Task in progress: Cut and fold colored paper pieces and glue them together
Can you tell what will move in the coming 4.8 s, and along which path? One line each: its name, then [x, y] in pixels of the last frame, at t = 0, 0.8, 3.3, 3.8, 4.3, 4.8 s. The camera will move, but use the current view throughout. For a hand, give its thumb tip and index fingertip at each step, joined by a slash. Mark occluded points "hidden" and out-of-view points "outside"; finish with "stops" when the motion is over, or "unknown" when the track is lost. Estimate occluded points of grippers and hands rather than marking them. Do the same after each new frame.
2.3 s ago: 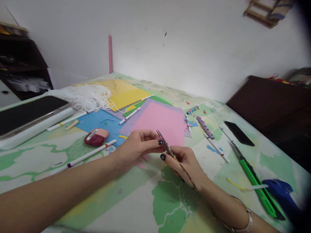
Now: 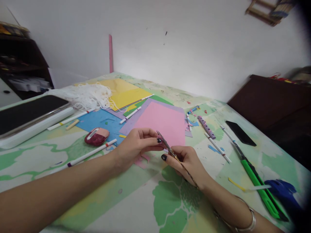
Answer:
gold-handled scissors: [175, 157] [175, 157] hidden hidden [185, 144] [185, 142]
small pink paper piece: [162, 141] [161, 139] hidden hidden hidden [173, 123]

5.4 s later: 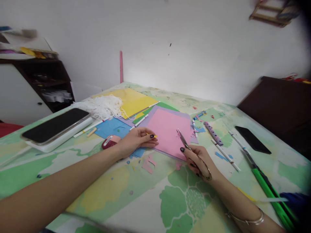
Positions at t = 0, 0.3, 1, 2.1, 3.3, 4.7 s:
gold-handled scissors: [190, 150] [190, 150] [189, 150] [188, 150] [188, 151] [180, 165]
small pink paper piece: [178, 131] [178, 132] [178, 131] [177, 132] [177, 133] [166, 148]
small folded yellow paper piece: [151, 137] [150, 135] [150, 132] [149, 142] [148, 143] hidden
left hand: [156, 136]/[155, 135] [152, 130]/[154, 136] [152, 135]/[154, 134] [151, 137]/[150, 133] [151, 138]/[151, 136] [167, 146]/[167, 147]
right hand: [181, 148]/[191, 158] [181, 148]/[191, 158] [181, 148]/[191, 159] [181, 147]/[191, 158] [180, 149]/[190, 159] [168, 165]/[179, 172]

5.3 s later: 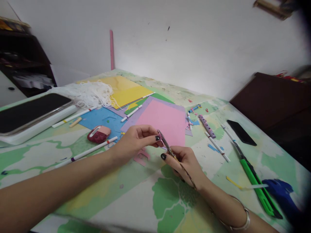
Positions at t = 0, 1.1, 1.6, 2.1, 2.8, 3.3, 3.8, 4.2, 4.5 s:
gold-handled scissors: [174, 157] [174, 157] [174, 156] [186, 141] [194, 142] [200, 142] stops
small pink paper piece: [160, 139] [158, 136] [158, 137] hidden hidden [116, 122] stops
small folded yellow paper piece: hidden hidden hidden [141, 133] [143, 133] [155, 140] [155, 143] [154, 145] [154, 148]
left hand: [162, 138]/[161, 139] [160, 137]/[159, 140] [161, 139]/[159, 140] [139, 119]/[137, 122] [141, 134]/[143, 134] [156, 142]/[156, 137] [155, 141]/[156, 138] [154, 143]/[155, 139] [154, 145]/[155, 138]
right hand: [161, 158]/[173, 165] [161, 158]/[174, 165] [162, 156]/[172, 165] [180, 143]/[184, 147] [185, 138]/[181, 134] [157, 139]/[156, 133] [157, 143]/[155, 137] [156, 145]/[155, 142] [159, 145]/[154, 146]

